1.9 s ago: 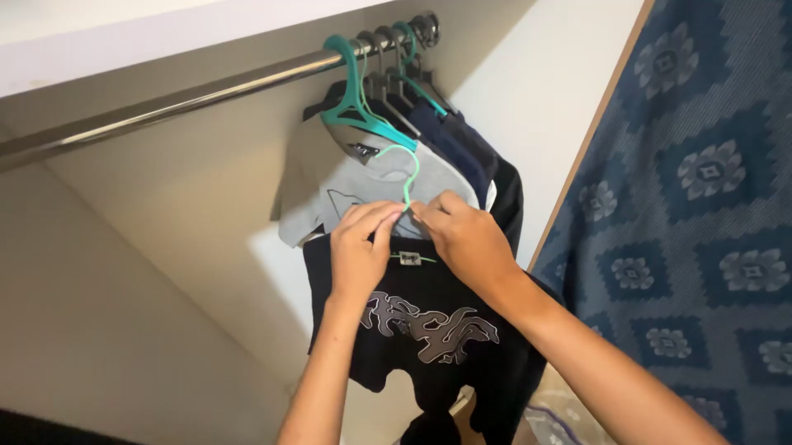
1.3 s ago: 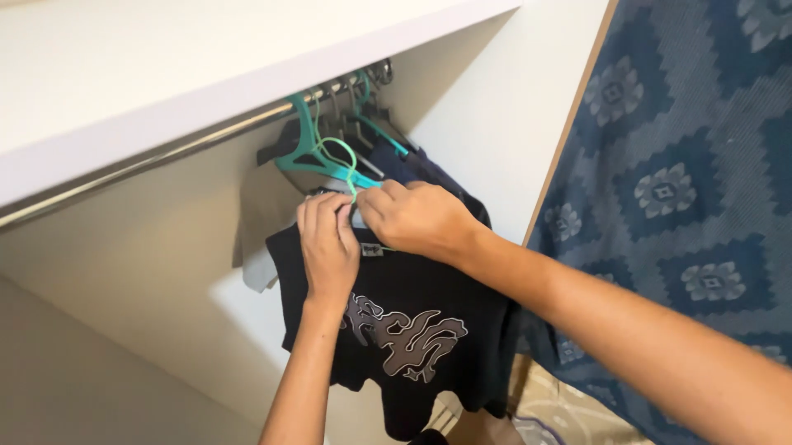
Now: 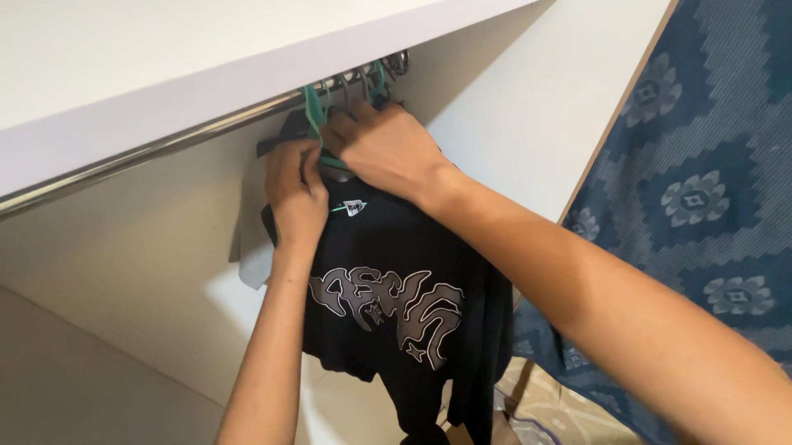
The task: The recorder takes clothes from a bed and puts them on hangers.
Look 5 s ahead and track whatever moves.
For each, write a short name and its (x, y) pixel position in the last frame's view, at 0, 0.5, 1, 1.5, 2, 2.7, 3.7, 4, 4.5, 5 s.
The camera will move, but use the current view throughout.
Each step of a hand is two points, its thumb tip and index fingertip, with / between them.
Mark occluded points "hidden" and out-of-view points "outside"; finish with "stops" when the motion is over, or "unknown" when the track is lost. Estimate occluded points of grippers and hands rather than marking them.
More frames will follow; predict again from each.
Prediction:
black graphic T-shirt on light green hanger: (386, 297) (378, 289) (372, 279) (361, 275) (350, 275) (349, 276) (341, 277) (337, 281) (333, 283) (331, 285)
left hand: (312, 154)/(315, 147) (306, 161)/(310, 156) (309, 161)/(312, 158) (307, 161)/(310, 159) (300, 165)/(300, 163) (302, 172)/(291, 166) (251, 220)/(251, 208) (231, 231)/(217, 224) (207, 240)/(199, 234) (224, 229)/(217, 232)
right hand: (350, 146)/(341, 133) (350, 163)/(326, 146) (357, 165)/(323, 141) (361, 171)/(327, 145) (354, 174)/(328, 156) (352, 174)/(326, 155) (376, 194)/(374, 177) (385, 198)/(373, 176) (384, 196)/(373, 176) (388, 196)/(388, 191)

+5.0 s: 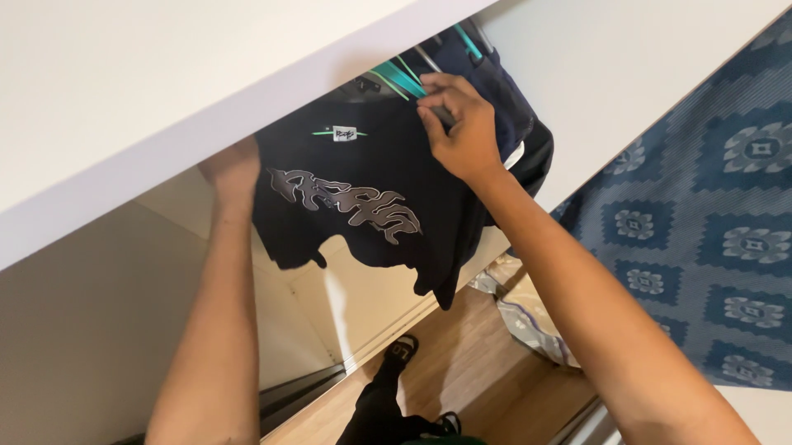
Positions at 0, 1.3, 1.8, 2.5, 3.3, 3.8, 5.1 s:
black graphic T-shirt on light green hanger: (351, 195) (359, 191) (361, 186) (379, 182) (383, 178) (416, 191) (536, 277)
left hand: (239, 120)/(232, 121) (264, 104)/(263, 98) (266, 95)/(264, 86) (319, 99)/(293, 69) (452, 222)/(443, 179) (496, 247)/(500, 210) (697, 384)/(711, 343)
right hand: (422, 110)/(422, 105) (435, 119)/(439, 120) (430, 125)/(432, 121) (448, 168)/(449, 133) (473, 230)/(473, 209) (512, 261)/(507, 240) (742, 425)/(755, 383)

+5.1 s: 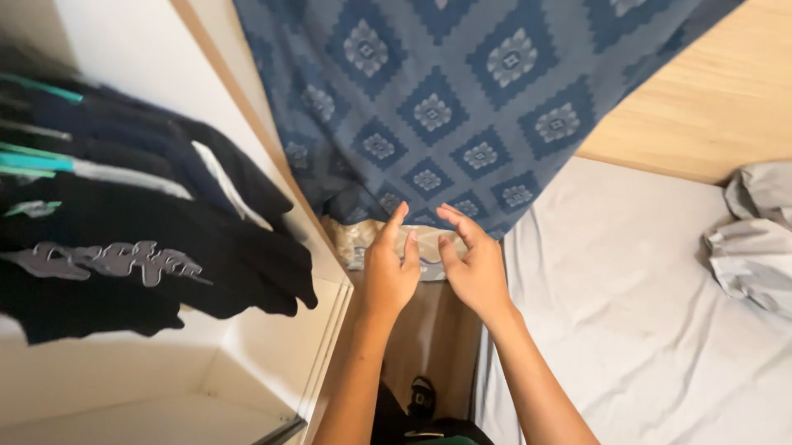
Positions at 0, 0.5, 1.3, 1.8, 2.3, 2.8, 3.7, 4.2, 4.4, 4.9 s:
left hand: (411, 235)/(403, 204) (457, 234)/(461, 203) (531, 324)/(565, 307) (579, 404)/(619, 394) outside outside outside outside outside outside
right hand: (446, 241)/(440, 210) (502, 253)/(501, 221) (569, 376)/(587, 346) outside outside outside outside outside outside outside

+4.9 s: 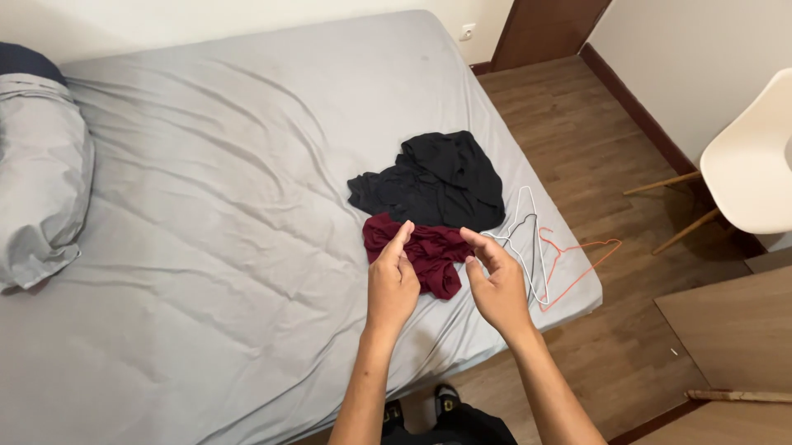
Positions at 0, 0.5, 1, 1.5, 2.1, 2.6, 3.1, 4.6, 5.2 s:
left hand: (400, 256)/(408, 221) (420, 239)/(427, 207) (473, 220)/(475, 189) (475, 244)/(473, 211) (424, 293)/(412, 259) (456, 238)/(451, 205) (468, 191)/(465, 173) (479, 144)/(478, 125) (518, 173)/(515, 151)
right hand: (468, 258)/(461, 233) (513, 227)/(509, 202) (559, 194)/(550, 172) (544, 208)/(535, 187) (472, 241)/(457, 224) (502, 206)/(488, 188) (524, 189)/(518, 174) (527, 148)/(523, 128) (559, 177)/(555, 157)

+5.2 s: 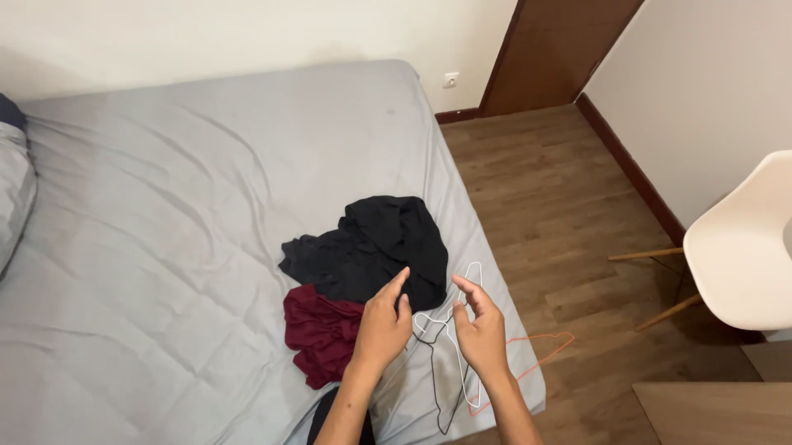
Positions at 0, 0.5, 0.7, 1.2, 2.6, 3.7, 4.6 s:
left hand: (404, 296)/(406, 268) (407, 259)/(409, 234) (390, 242)/(392, 220) (385, 232)/(388, 218) (404, 239)/(396, 221) (400, 248)/(399, 235) (402, 244)/(398, 230)
right hand: (457, 301)/(455, 276) (462, 270)/(462, 248) (445, 258)/(445, 237) (430, 250)/(427, 237) (412, 242)/(426, 234) (412, 253)/(423, 246) (412, 248)/(421, 241)

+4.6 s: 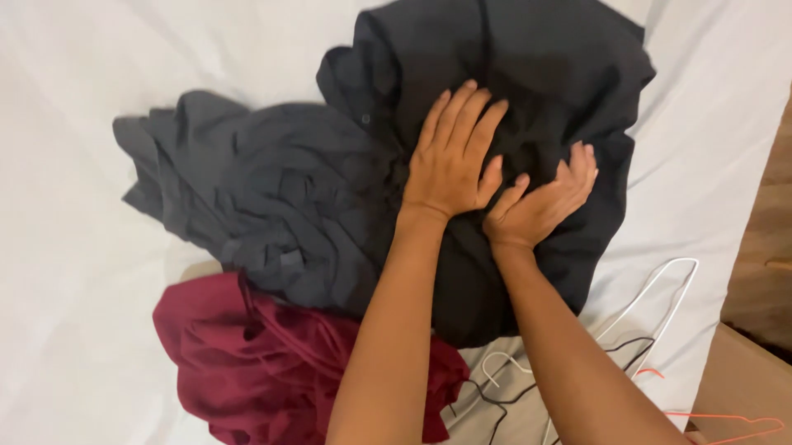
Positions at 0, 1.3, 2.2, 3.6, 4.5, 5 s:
plain black garment: (510, 142) (504, 163) (503, 191) (495, 236) (459, 270) outside
left hand: (499, 154)/(500, 100) (470, 178)/(467, 157) (456, 178)/(459, 150) (458, 202)/(455, 193) (404, 401)/(401, 394) outside
right hand: (524, 171)/(559, 147) (524, 175)/(565, 156) (523, 221)/(548, 221) (508, 205)/(543, 196) (466, 342)/(470, 312) outside

